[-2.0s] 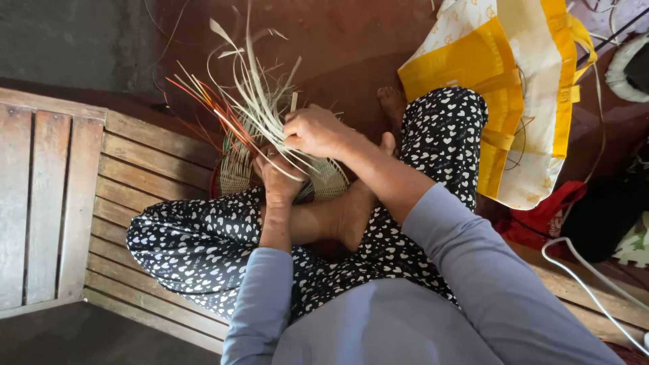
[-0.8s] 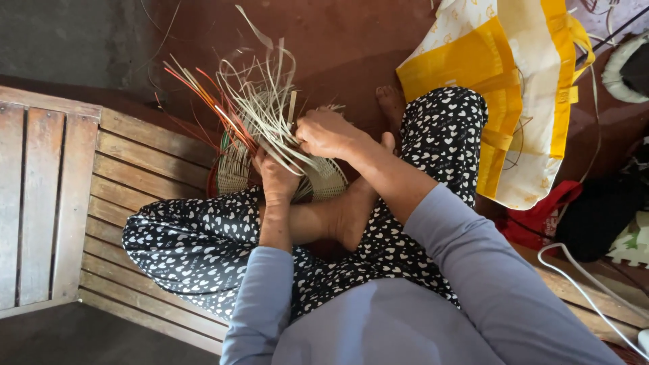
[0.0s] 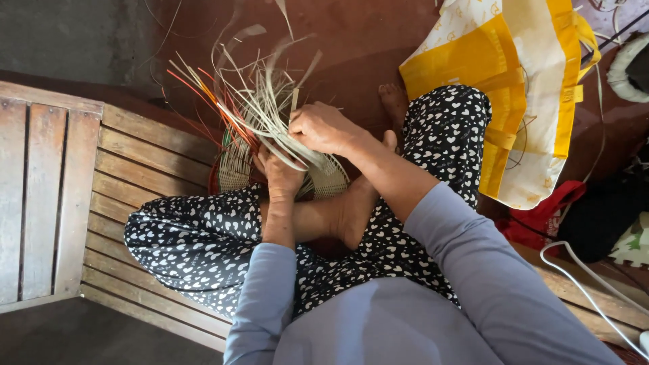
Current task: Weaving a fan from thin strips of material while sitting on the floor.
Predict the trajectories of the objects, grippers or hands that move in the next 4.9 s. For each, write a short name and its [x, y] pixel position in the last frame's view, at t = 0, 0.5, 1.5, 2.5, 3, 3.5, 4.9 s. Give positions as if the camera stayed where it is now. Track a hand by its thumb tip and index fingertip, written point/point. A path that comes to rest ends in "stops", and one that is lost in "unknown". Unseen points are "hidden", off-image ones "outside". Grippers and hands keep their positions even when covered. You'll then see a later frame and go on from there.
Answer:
partly woven straw fan with cream and orange strips: [280, 148] [278, 152] [275, 153] [274, 155] [271, 156] [269, 156] [280, 159]
left hand: [306, 150]/[291, 151] [309, 152]/[290, 149] [301, 150]/[293, 153] [301, 151]/[286, 151] [299, 149]/[295, 154] [298, 149]/[295, 154] [172, 83]/[175, 87]
right hand: [290, 139]/[303, 142] [306, 143]/[306, 147] [304, 144]/[308, 148] [303, 143]/[293, 142] [303, 138]/[298, 145] [288, 129]/[294, 134] [337, 122]/[333, 115]

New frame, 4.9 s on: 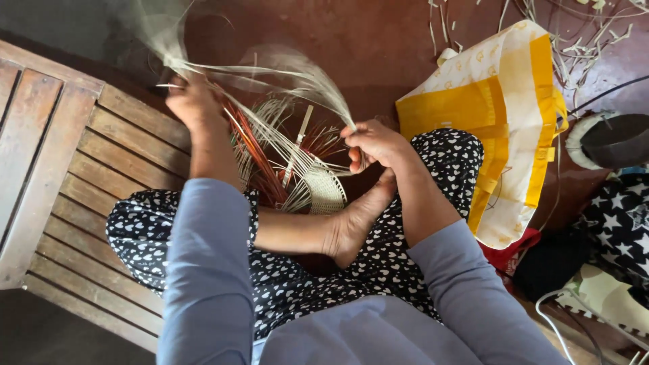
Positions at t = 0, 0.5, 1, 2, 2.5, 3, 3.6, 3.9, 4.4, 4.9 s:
left hand: [195, 71]/[197, 76] [246, 94]/[249, 80] [324, 159]/[315, 149] [319, 139]/[305, 148] [322, 140]/[306, 138] [302, 156]/[297, 158] [343, 144]/[349, 137] [319, 138]/[309, 146] [319, 129]/[296, 138] [308, 157]/[301, 158]
right hand: [347, 139]/[343, 132] [324, 164]/[312, 152] [323, 74]/[317, 80] [317, 142]/[316, 149] [312, 153]/[310, 150] [312, 153]/[308, 151] [307, 153]/[313, 151] [314, 148]/[313, 153] [311, 151]/[309, 153] [310, 148]/[306, 148]

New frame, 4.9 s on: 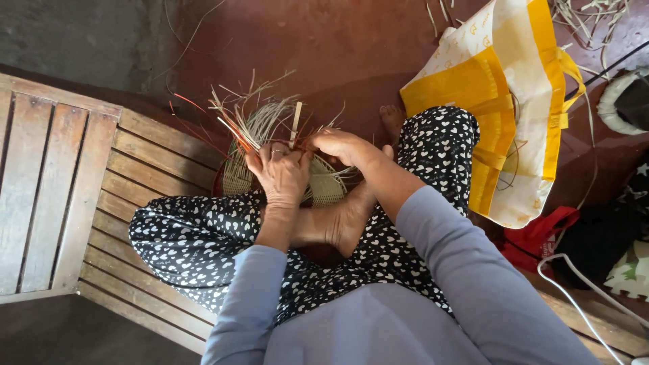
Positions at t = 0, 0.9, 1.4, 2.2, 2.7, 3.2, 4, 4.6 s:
left hand: [306, 156]/[299, 158] [309, 133]/[300, 142] [298, 145]/[292, 142] [315, 120]/[321, 117] [309, 127]/[299, 137] [299, 151]/[292, 154] [296, 134]/[304, 122] [297, 146]/[302, 147]

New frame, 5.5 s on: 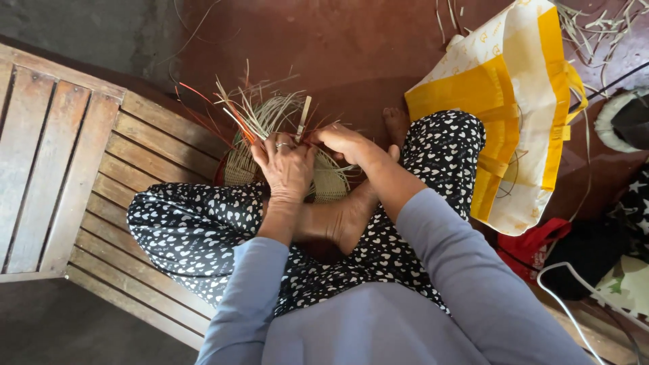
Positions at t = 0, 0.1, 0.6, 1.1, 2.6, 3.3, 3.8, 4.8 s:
left hand: [311, 150]/[302, 151] [310, 150]/[303, 150] [298, 148]/[294, 145] [292, 155]/[277, 149] [283, 150]/[284, 151] [282, 138]/[279, 141] [297, 158]/[288, 147] [300, 171]/[297, 163]
right hand: [310, 139]/[308, 144] [310, 138]/[309, 144] [313, 143]/[314, 145] [311, 153]/[312, 148] [300, 165]/[301, 144] [301, 163]/[301, 146] [298, 167]/[299, 141] [309, 161]/[306, 139]

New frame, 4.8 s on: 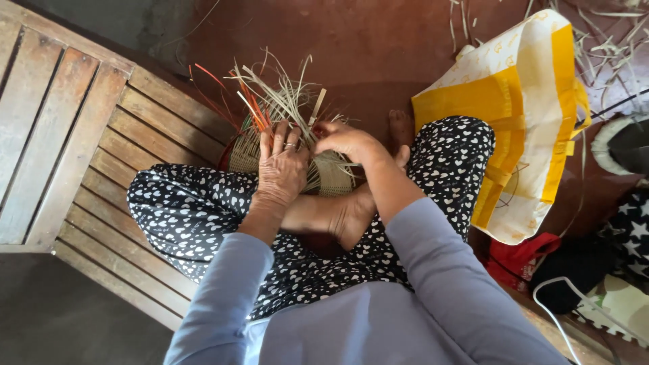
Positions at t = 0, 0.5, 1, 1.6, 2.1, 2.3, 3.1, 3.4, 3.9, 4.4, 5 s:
partly woven straw fan with cream and orange strips: [290, 146] [288, 150] [294, 142] [296, 140] [288, 141] [277, 146] [278, 137] stops
left hand: [305, 162]/[303, 154] [295, 214]/[297, 220] [183, 169]/[188, 167] [162, 172]/[165, 173] [175, 243]/[176, 238] [166, 247]/[166, 242] [317, 133]/[315, 133] [313, 142]/[312, 137] [311, 138]/[310, 136] [305, 142]/[309, 138] [318, 150]/[312, 139]
right hand: [315, 152]/[314, 130] [322, 137]/[321, 136] [329, 131]/[330, 130] [339, 136]/[340, 142] [335, 143]/[337, 147] [338, 152]/[341, 143] [324, 60]/[323, 72] [329, 155]/[325, 142] [331, 147]/[336, 144] [325, 151]/[328, 148] [307, 134]/[310, 135]

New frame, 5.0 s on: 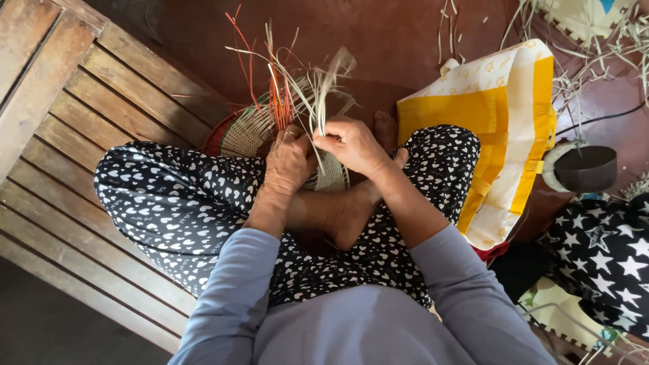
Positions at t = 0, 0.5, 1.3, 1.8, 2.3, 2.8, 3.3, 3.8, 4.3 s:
left hand: [317, 155]/[312, 142] [311, 153]/[308, 150] [311, 151]/[309, 146] [313, 151]/[308, 146] [308, 149]/[305, 144] [315, 156]/[310, 149] [313, 154]/[309, 148] [310, 153]/[309, 149] [300, 138]/[300, 138]
right hand: [317, 141]/[320, 142] [309, 121]/[315, 124] [320, 150]/[324, 145] [322, 152]/[328, 150] [325, 150]/[329, 150] [318, 147]/[329, 150] [316, 143]/[339, 148] [315, 149]/[331, 147] [314, 155]/[320, 149]

